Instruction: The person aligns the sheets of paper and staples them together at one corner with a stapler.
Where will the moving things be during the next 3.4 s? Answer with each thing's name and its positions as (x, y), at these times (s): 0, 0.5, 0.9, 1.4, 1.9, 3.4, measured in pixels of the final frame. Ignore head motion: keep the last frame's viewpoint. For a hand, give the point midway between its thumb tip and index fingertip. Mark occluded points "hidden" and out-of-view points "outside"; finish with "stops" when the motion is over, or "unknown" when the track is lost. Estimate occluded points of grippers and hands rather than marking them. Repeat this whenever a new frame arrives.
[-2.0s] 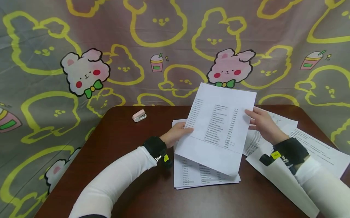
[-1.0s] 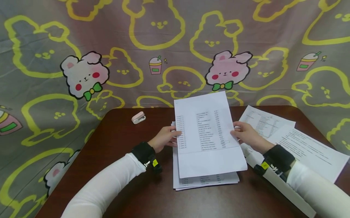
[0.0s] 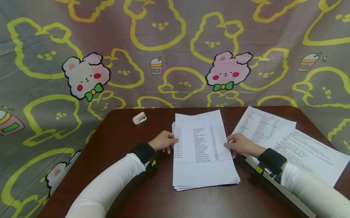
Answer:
sheet printed with text paragraphs: (301, 161) (301, 161) (301, 161) (301, 161) (301, 161) (294, 166)
left hand: (171, 140) (171, 143) (170, 143) (169, 144) (168, 142) (198, 138)
right hand: (214, 144) (215, 147) (215, 149) (215, 149) (218, 146) (290, 140)

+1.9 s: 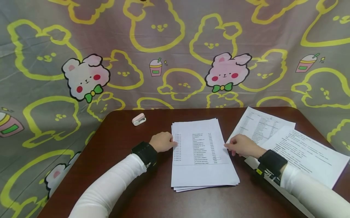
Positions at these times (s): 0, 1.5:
sheet printed with text paragraphs: (300, 161) (293, 166)
left hand: (167, 143) (198, 139)
right hand: (218, 147) (289, 141)

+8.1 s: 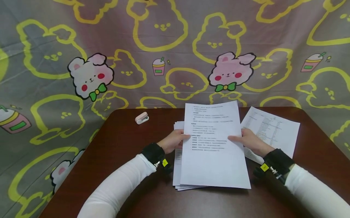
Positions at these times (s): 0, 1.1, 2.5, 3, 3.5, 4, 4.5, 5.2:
sheet printed with text paragraphs: (213, 144) (200, 144) (202, 146) (203, 147) (203, 147) (203, 148) (203, 149) (208, 152)
left hand: (184, 133) (171, 138) (170, 142) (171, 141) (171, 142) (170, 142) (170, 142) (176, 140)
right hand: (218, 133) (211, 135) (212, 138) (212, 138) (212, 138) (213, 139) (213, 138) (219, 137)

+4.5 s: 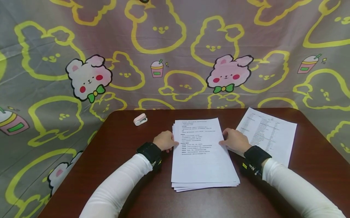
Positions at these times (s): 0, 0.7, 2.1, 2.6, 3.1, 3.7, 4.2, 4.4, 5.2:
left hand: (169, 144) (175, 141) (202, 131) (212, 130) (220, 130) (225, 131) (227, 131) (226, 131) (230, 138)
right hand: (212, 139) (217, 138) (251, 127) (259, 126) (266, 126) (272, 128) (274, 128) (278, 130) (273, 131)

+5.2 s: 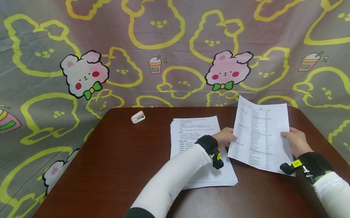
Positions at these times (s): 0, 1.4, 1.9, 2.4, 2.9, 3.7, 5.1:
sheet printed with a long table: (261, 136) (234, 136) (223, 139) (211, 143) (203, 145) (200, 148) (200, 149)
left hand: (229, 136) (202, 139) (192, 140) (181, 144) (174, 147) (169, 156) (163, 143)

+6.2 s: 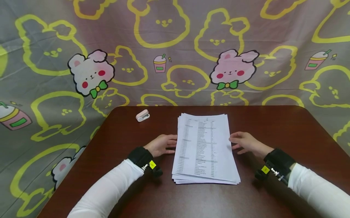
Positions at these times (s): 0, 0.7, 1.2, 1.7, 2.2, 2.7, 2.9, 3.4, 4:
stack of printed papers: (204, 147) (203, 145) (203, 137) (203, 129) (204, 115) (204, 121) (205, 125) (206, 125) (208, 127)
left hand: (171, 135) (177, 138) (175, 131) (174, 125) (173, 116) (175, 118) (177, 118) (177, 98) (177, 94)
right hand: (220, 137) (217, 138) (215, 133) (216, 126) (219, 115) (218, 116) (218, 115) (223, 98) (224, 88)

